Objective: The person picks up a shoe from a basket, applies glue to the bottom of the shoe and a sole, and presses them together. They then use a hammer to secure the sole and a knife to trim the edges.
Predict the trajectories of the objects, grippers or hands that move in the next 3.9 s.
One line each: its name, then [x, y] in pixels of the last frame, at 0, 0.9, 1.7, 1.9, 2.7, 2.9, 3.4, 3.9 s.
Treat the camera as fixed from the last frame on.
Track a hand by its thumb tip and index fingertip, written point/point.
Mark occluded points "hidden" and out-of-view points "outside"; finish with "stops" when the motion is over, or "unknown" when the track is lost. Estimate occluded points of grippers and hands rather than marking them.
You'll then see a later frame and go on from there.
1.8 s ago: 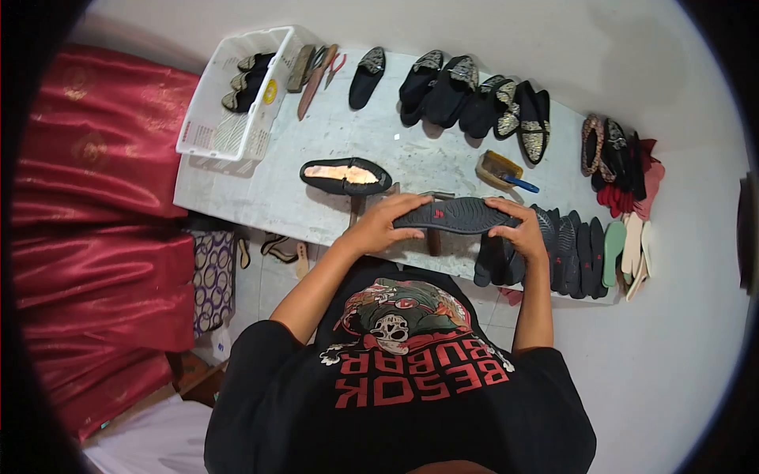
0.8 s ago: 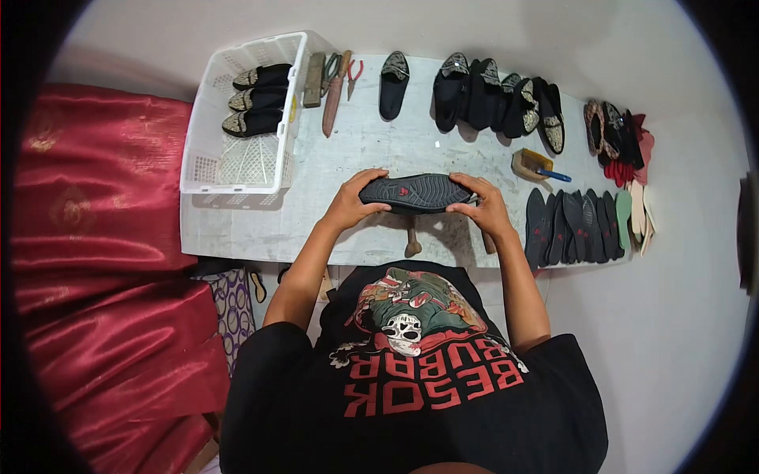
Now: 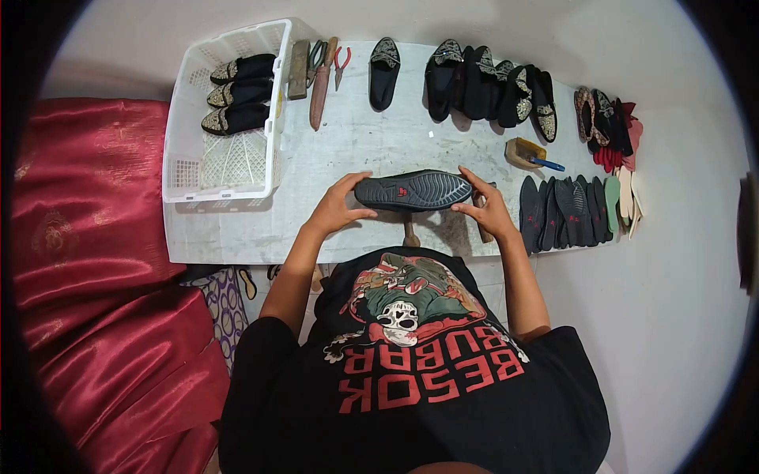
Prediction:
black shoe on a last: [414, 209] [414, 212] [428, 212] [428, 212] [424, 207] [421, 211] [416, 213] [429, 209]
left hand: [376, 212]/[369, 175] [378, 216]/[372, 180] [430, 214]/[446, 171] [433, 216]/[453, 175] [439, 212]/[453, 172] [422, 216]/[421, 168] [388, 213]/[383, 174] [447, 212]/[460, 180]

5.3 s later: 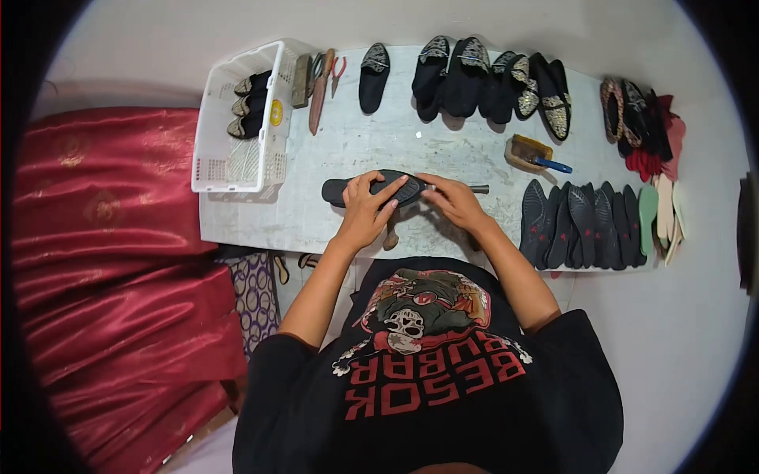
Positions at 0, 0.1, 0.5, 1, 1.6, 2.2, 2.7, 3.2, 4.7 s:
black rubber sole with red logo: [377, 187] [375, 189] [377, 188] [364, 189] [358, 184] [355, 183] [357, 184] [362, 185] [375, 196]
black shoe on a last: [382, 201] [381, 204] [381, 204] [367, 204] [359, 194] [357, 194] [358, 194] [362, 196] [377, 211]
hammer with wooden handle: [468, 204] [468, 204] [466, 203] [486, 193] [385, 150] [365, 156] [379, 163] [406, 173] [430, 199]
left hand: [393, 204]/[403, 179] [394, 203]/[397, 179] [386, 201]/[384, 190] [370, 204]/[375, 185] [369, 205]/[372, 188] [368, 205]/[370, 194] [371, 206]/[371, 193] [372, 204]/[374, 190] [371, 196]/[399, 186]
right hand: [422, 198]/[414, 177] [449, 195]/[448, 182] [462, 215]/[474, 199] [479, 195]/[489, 195] [382, 160]/[396, 154] [365, 163]/[379, 161] [383, 172]/[395, 169] [406, 181]/[418, 181] [434, 211]/[438, 194]

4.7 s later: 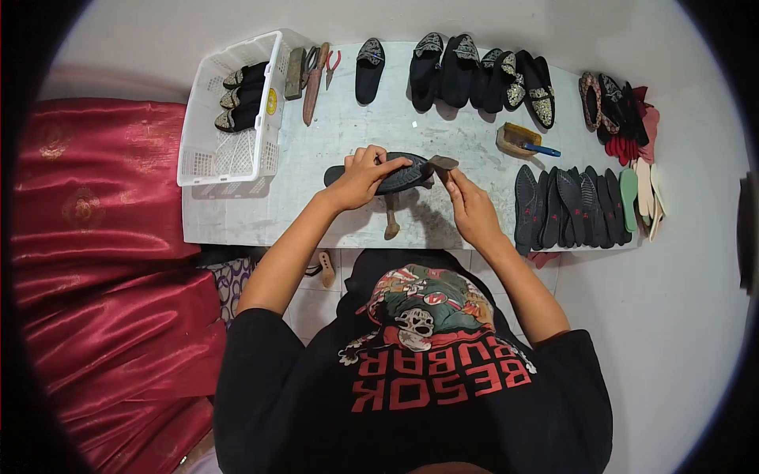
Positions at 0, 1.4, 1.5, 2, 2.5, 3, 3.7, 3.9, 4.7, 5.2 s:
black rubber sole with red logo: [384, 175] [375, 179] [373, 180] [373, 177] [372, 177] [374, 177] [377, 178] [373, 173] [370, 171] [367, 169]
black shoe on a last: [387, 191] [375, 192] [371, 193] [370, 191] [369, 191] [371, 191] [374, 191] [375, 186] [370, 182] [367, 181]
hammer with wooden handle: [445, 173] [427, 191] [424, 187] [411, 198] [394, 200] [380, 201] [423, 188] [423, 190] [424, 142] [408, 137]
right hand: [450, 183]/[450, 170] [427, 201]/[430, 191] [427, 197]/[429, 194] [412, 211]/[416, 197] [399, 212]/[399, 195] [385, 211]/[389, 198] [424, 202]/[426, 193] [423, 203]/[430, 195] [430, 154]/[434, 146] [412, 150]/[418, 142]

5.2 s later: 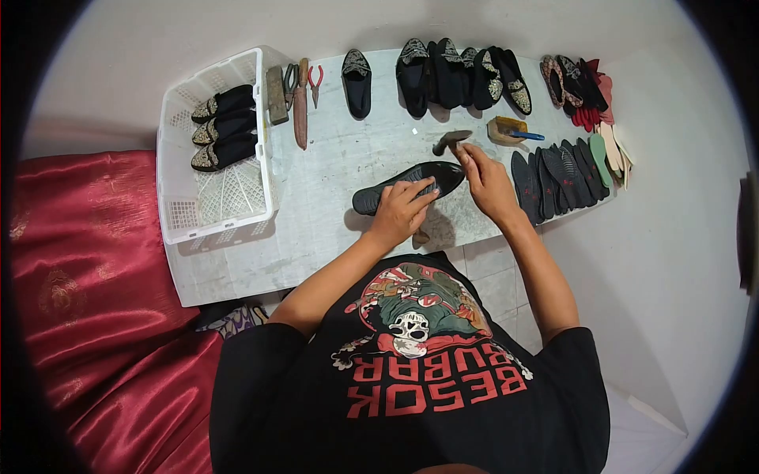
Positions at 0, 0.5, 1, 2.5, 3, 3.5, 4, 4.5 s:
hammer with wooden handle: [454, 146] [434, 158] [423, 160] [477, 161] [466, 183] [441, 191] [456, 173] [461, 178]
left hand: [422, 210]/[437, 193] [421, 207]/[436, 192] [421, 205]/[433, 194] [419, 209]/[421, 195] stops
right hand: [465, 157]/[461, 149] [447, 163]/[443, 154] [434, 164]/[434, 159] [484, 172]/[474, 166] [475, 192]/[472, 185] [457, 196]/[456, 190] [467, 183]/[463, 175] [471, 188]/[468, 178]

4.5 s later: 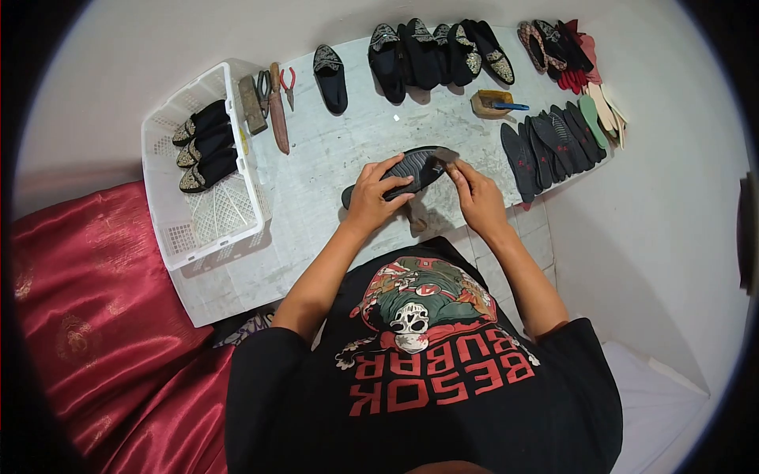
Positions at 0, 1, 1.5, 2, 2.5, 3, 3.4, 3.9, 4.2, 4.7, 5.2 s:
hammer with wooden handle: [446, 161] [447, 146] [389, 141] [400, 138] [422, 126] [451, 134] [464, 139] [474, 156] [473, 171] [453, 187] [424, 207]
left hand: [409, 198]/[409, 180] [412, 198]/[410, 181] [410, 197]/[408, 181] [411, 199]/[410, 181] [412, 195]/[409, 178] [418, 184]/[412, 173] [418, 185]/[425, 158] [417, 181]/[427, 153] [416, 182]/[433, 158] stops
right hand: [457, 170]/[454, 161] [448, 158]/[460, 150] [401, 153]/[404, 137] [411, 147]/[414, 135] [434, 137]/[438, 126] [461, 145]/[466, 137] [472, 155]/[477, 149] [479, 168]/[480, 162] [472, 183]/[475, 178] [456, 200]/[455, 186] [436, 220]/[432, 198]

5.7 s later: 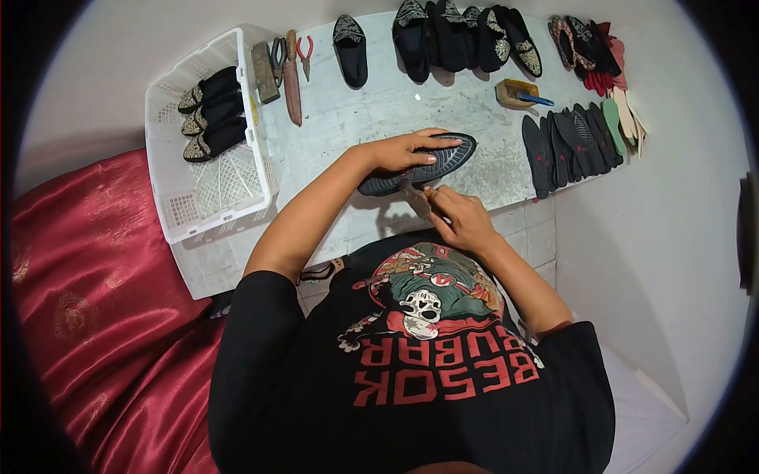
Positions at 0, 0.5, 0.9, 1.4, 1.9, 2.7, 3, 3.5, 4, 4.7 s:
black shoe on a last: [419, 180] [417, 177] [422, 177] [420, 177] [421, 175] [425, 177] [425, 179] [425, 178] [429, 178] [435, 175]
hammer with wooden handle: [419, 200] [432, 199] [501, 162] [426, 128] [460, 127] [471, 182] [459, 183] [507, 200] [477, 157] [479, 131]
left hand: [436, 162]/[462, 144] [436, 164]/[461, 144] [436, 167]/[441, 154] [425, 179]/[426, 168] [427, 177]/[437, 159] [423, 176]/[444, 154] [415, 172]/[445, 154] [420, 174]/[444, 155] [435, 184]/[444, 152] [432, 184]/[444, 151]
right hand: [428, 212]/[427, 194] [439, 211]/[438, 191] [498, 174]/[500, 163] [433, 138]/[444, 134] [464, 141]/[475, 136] [470, 196]/[475, 193] [461, 197]/[467, 189] [495, 209]/[500, 195] [469, 164]/[477, 154] [474, 142]/[484, 120]

